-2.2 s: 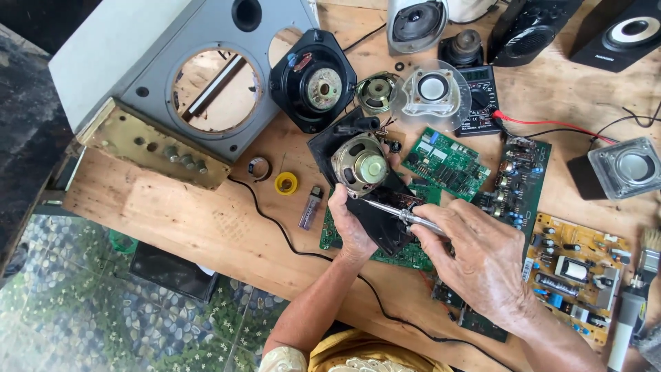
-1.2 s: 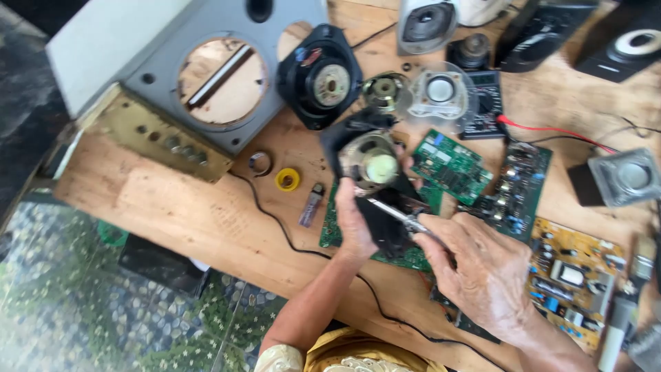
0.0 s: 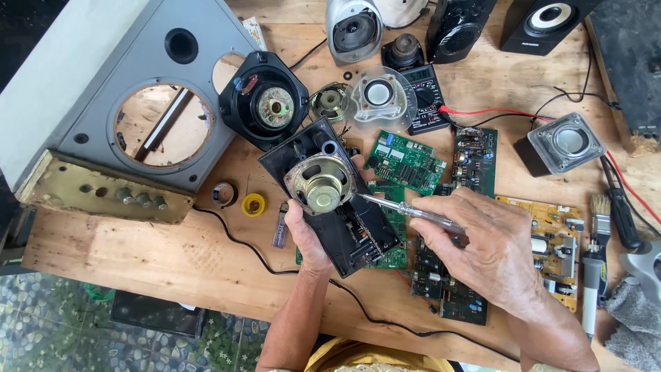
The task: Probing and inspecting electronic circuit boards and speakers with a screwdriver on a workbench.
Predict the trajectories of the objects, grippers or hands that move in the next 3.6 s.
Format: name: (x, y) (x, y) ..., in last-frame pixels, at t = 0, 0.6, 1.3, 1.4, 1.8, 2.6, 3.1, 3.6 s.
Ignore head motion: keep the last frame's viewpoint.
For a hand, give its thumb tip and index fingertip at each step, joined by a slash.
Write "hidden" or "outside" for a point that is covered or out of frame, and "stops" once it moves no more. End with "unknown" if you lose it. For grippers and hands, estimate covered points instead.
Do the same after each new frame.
black plastic panel with speaker driver: (329, 198) (332, 201) (333, 201) (333, 202) (337, 202) (346, 199) (360, 197) (349, 201)
left hand: (292, 198)/(338, 154) (298, 199)/(342, 157) (298, 200)/(342, 157) (298, 201)/(343, 158) (306, 201)/(342, 159) (307, 198)/(336, 158) (310, 186)/(330, 160) (313, 194)/(339, 159)

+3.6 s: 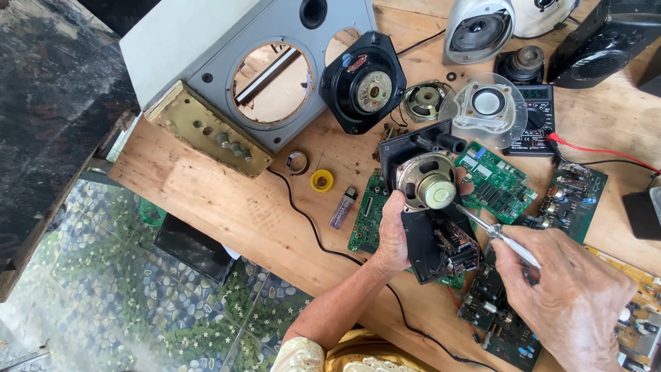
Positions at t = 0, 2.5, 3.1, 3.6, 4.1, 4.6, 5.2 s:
black plastic panel with speaker driver: (430, 204) (413, 197) (424, 204) (424, 207) (429, 208) stops
clear-handled tester screwdriver: (496, 231) hidden (532, 262) (533, 260) (524, 248) (516, 245) (509, 242)
left hand: (396, 187)/(429, 159) (369, 180)/(429, 155) (389, 185)/(442, 158) (392, 193)/(448, 168) (396, 195)/(451, 170) (400, 195)/(450, 169) (400, 194)/(445, 164)

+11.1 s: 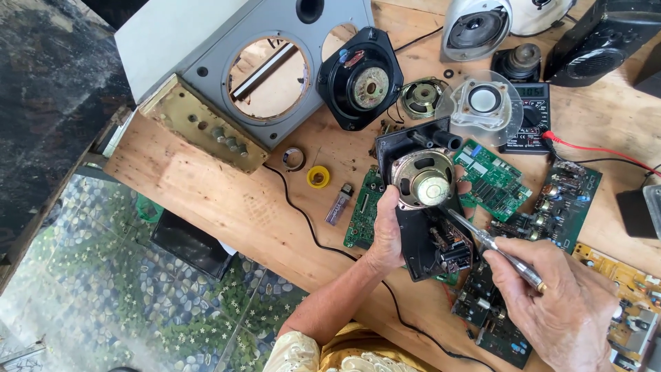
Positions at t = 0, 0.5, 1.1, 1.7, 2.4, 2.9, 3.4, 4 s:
clear-handled tester screwdriver: (487, 242) (486, 237) (494, 237) (478, 232) (497, 237) (506, 237) (505, 238) (529, 234)
left hand: (395, 185)/(442, 160) (403, 186)/(444, 162) (400, 188)/(444, 162) (398, 189)/(436, 163) (387, 187)/(433, 157) (389, 189)/(437, 161) (389, 192)/(438, 166) (399, 199)/(446, 168)
right hand: (498, 257)/(509, 245) (495, 251)/(508, 239) (501, 253)/(512, 241) (483, 248)/(494, 238) (499, 253)/(516, 242) (504, 252)/(526, 239) (505, 254)/(524, 244) (528, 248)/(560, 240)

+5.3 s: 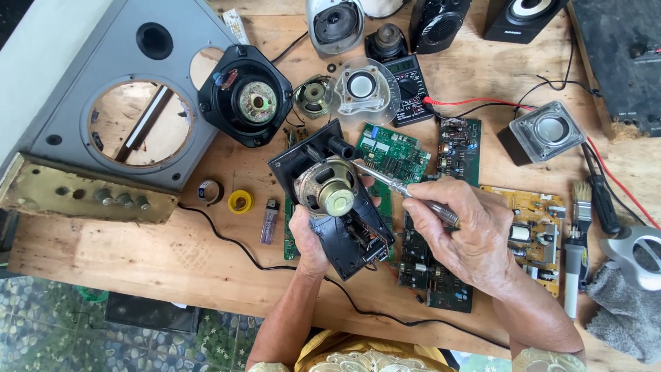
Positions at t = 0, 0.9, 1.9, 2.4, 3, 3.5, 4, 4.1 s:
clear-handled tester screwdriver: (403, 189) (398, 195) (389, 210) (375, 213) (373, 213) (379, 214) stops
right hand: (410, 205)/(419, 190) (404, 213)/(410, 197) (403, 226)/(411, 209) (388, 228)/(392, 211) (385, 224)/(384, 209) (394, 222)/(395, 205) stops

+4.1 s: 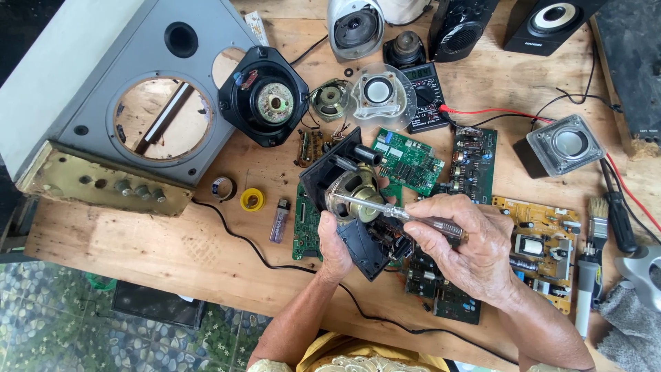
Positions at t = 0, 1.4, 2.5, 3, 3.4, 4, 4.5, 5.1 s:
clear-handled tester screwdriver: (395, 212) (389, 180) (383, 191) (371, 194) (386, 193) (377, 198) (381, 196) (369, 194)
left hand: (319, 210)/(359, 172) (319, 203)/(350, 185) (327, 214)/(346, 198) (331, 216)/(346, 204) (338, 217)/(353, 193) (337, 218)/(352, 197) (335, 220)/(342, 196) (334, 217)/(351, 205)
right hand: (409, 222)/(412, 206) (399, 184)/(403, 180) (397, 198)/(404, 203) (408, 202)/(389, 191) (403, 193)/(418, 201) (413, 186)/(396, 179) (396, 198)/(416, 207) (395, 186)/(386, 178)

